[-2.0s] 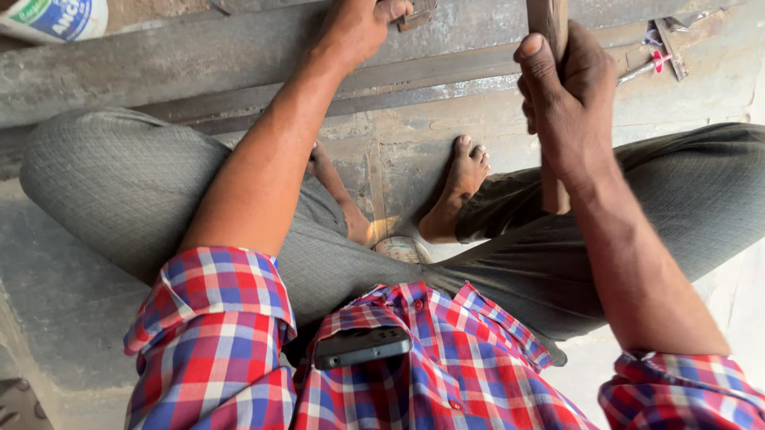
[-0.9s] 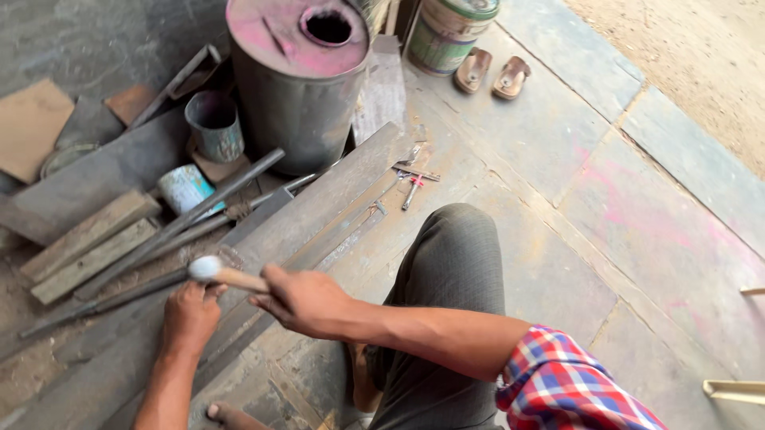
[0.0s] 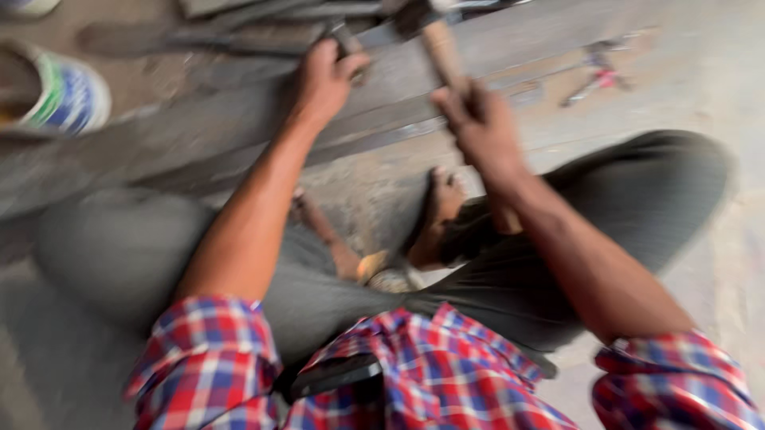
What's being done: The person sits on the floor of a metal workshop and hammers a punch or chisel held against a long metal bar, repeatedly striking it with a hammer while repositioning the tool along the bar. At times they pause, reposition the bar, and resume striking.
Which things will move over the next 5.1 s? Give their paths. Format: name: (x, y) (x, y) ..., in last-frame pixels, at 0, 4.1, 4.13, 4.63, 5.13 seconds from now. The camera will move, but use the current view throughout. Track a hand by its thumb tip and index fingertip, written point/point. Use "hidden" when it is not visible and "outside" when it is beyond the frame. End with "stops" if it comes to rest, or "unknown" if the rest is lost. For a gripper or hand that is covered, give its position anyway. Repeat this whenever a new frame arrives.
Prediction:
wooden-handled hammer: (447, 69) (460, 126) (460, 126) (459, 126) (534, 117)
right hand: (437, 93)/(440, 105) (436, 96)/(437, 116) (436, 97)/(438, 116) (434, 97)/(439, 116) (478, 110)/(483, 89)

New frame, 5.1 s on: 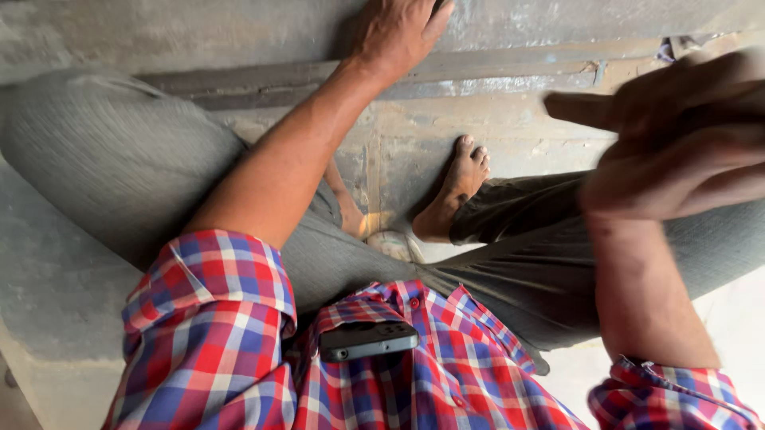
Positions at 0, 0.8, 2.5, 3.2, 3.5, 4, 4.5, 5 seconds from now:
wooden-handled hammer: (639, 113) (548, 67) (540, 79) (539, 80) (533, 80) (526, 84) (508, 74) (501, 82)
short steel chisel: hidden outside hidden (320, 44) (316, 54) (339, 32) (363, 9) outside
left hand: (448, 10)/outside outside unknown
right hand: (576, 89)/(584, 62) (522, 64)/(525, 91) (530, 57)/(515, 84) (529, 62)/(516, 87) (523, 61)/(510, 86) (514, 61)/(504, 88) (496, 81)/(480, 87) (484, 64)/(477, 90)

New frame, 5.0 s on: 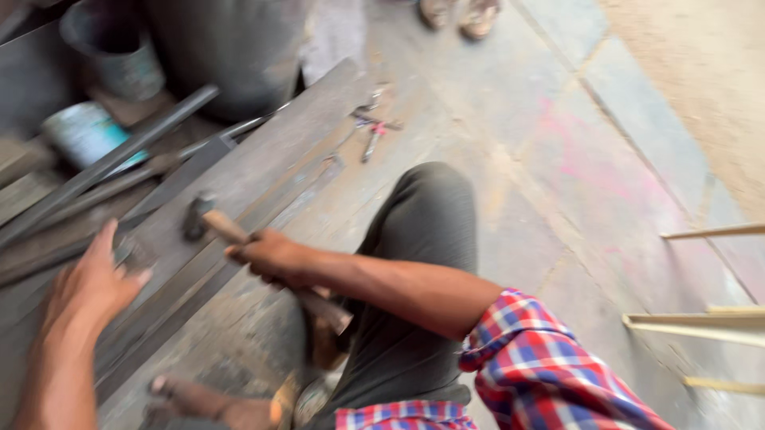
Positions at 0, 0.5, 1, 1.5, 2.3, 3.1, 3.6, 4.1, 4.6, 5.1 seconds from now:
short steel chisel: (122, 252) (100, 247) (99, 247) (99, 247) (74, 247) (98, 246) (98, 248) stops
left hand: (145, 269)/(105, 224) (99, 223)/(100, 219) (136, 234)/(121, 244) (158, 263)/(86, 262) (141, 256)/(76, 265) (158, 255)/(87, 263) (159, 254)/(86, 265) (163, 258)/(88, 269) (159, 257)/(101, 268) (160, 257)/(98, 269)
right hand: (223, 249)/(238, 262) (232, 253)/(242, 261) (243, 254)/(236, 261) (232, 257)/(246, 268) stops

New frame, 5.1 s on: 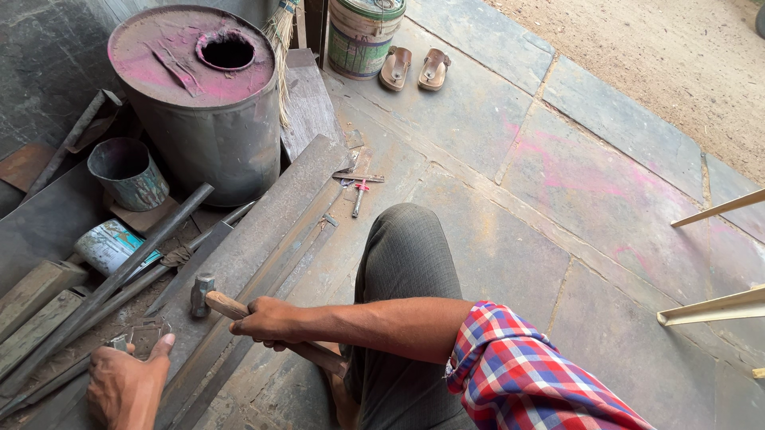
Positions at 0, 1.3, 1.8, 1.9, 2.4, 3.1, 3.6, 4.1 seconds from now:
wooden-handled hammer: (244, 315) (243, 312) (244, 313) (245, 313) (254, 303) (248, 313) (239, 311) (226, 284)
short steel chisel: (118, 344) (124, 339) (128, 339) (125, 339) (91, 344) (127, 348) (129, 342) (145, 334)
left hand: (171, 339)/(116, 361) (176, 338)/(117, 357) (179, 337)/(121, 358) (176, 337)/(121, 358) (104, 330)/(84, 320) (132, 338)/(120, 333) (140, 335)/(129, 332) (152, 345)/(138, 330)
right hand: (233, 328)/(251, 335) (231, 326)/(249, 332) (231, 325)/(250, 332) (230, 326)/(249, 333) (245, 307)/(253, 321) (231, 324)/(247, 328) (228, 321)/(246, 326) (222, 298)/(232, 301)

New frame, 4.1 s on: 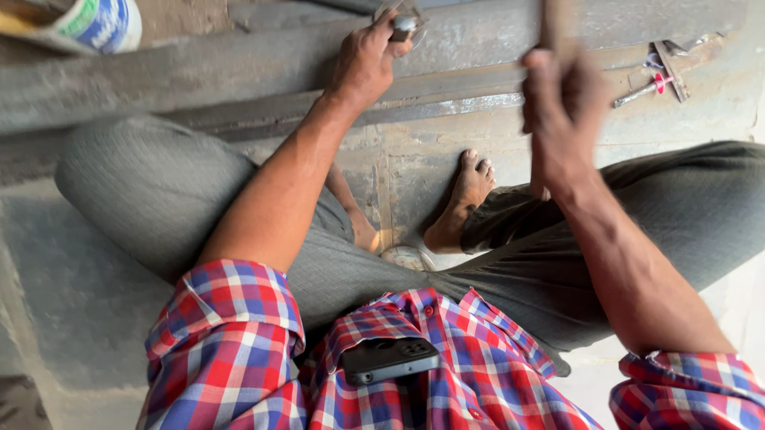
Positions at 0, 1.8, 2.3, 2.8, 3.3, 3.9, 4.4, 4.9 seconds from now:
wooden-handled hammer: (551, 54) (491, 77) (548, 88) (539, 76) (532, 85) (602, 113) (507, 74) (519, 71)
right hand: (539, 65)/(525, 77) (480, 96)/(489, 101) (535, 88)/(529, 109) (502, 73)/(499, 70) (512, 73)/(516, 99) (607, 78)/(570, 95) (491, 87)/(498, 108) (501, 76)/(506, 98)

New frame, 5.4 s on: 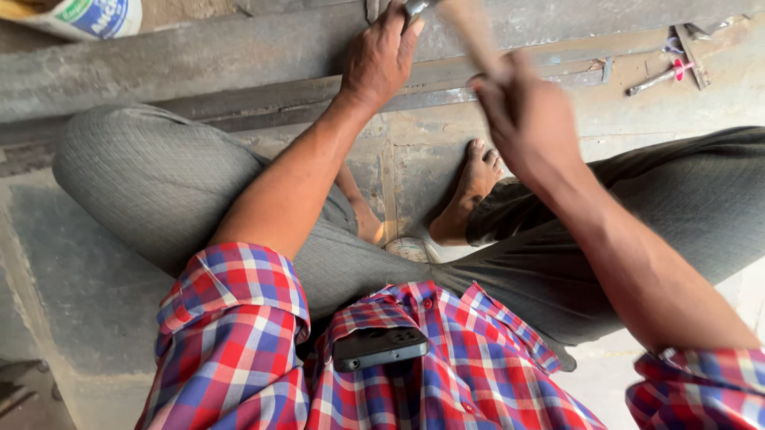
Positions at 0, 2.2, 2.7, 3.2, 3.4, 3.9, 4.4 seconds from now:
wooden-handled hammer: (488, 57) (509, 85) (497, 85) (501, 86) (496, 60) (501, 38) (541, 59)
short steel chisel: (414, 10) hidden hidden hidden hidden (387, 4) (387, 10)
left hand: (417, 24)/(409, 13) (388, 29)/(363, 11) unknown
right hand: (478, 88)/(494, 91) (493, 77)/(491, 110) (483, 77)/(484, 109) (489, 80)/(487, 108) (486, 74)/(480, 93) (495, 62)/(487, 83) (534, 63)/(517, 68)

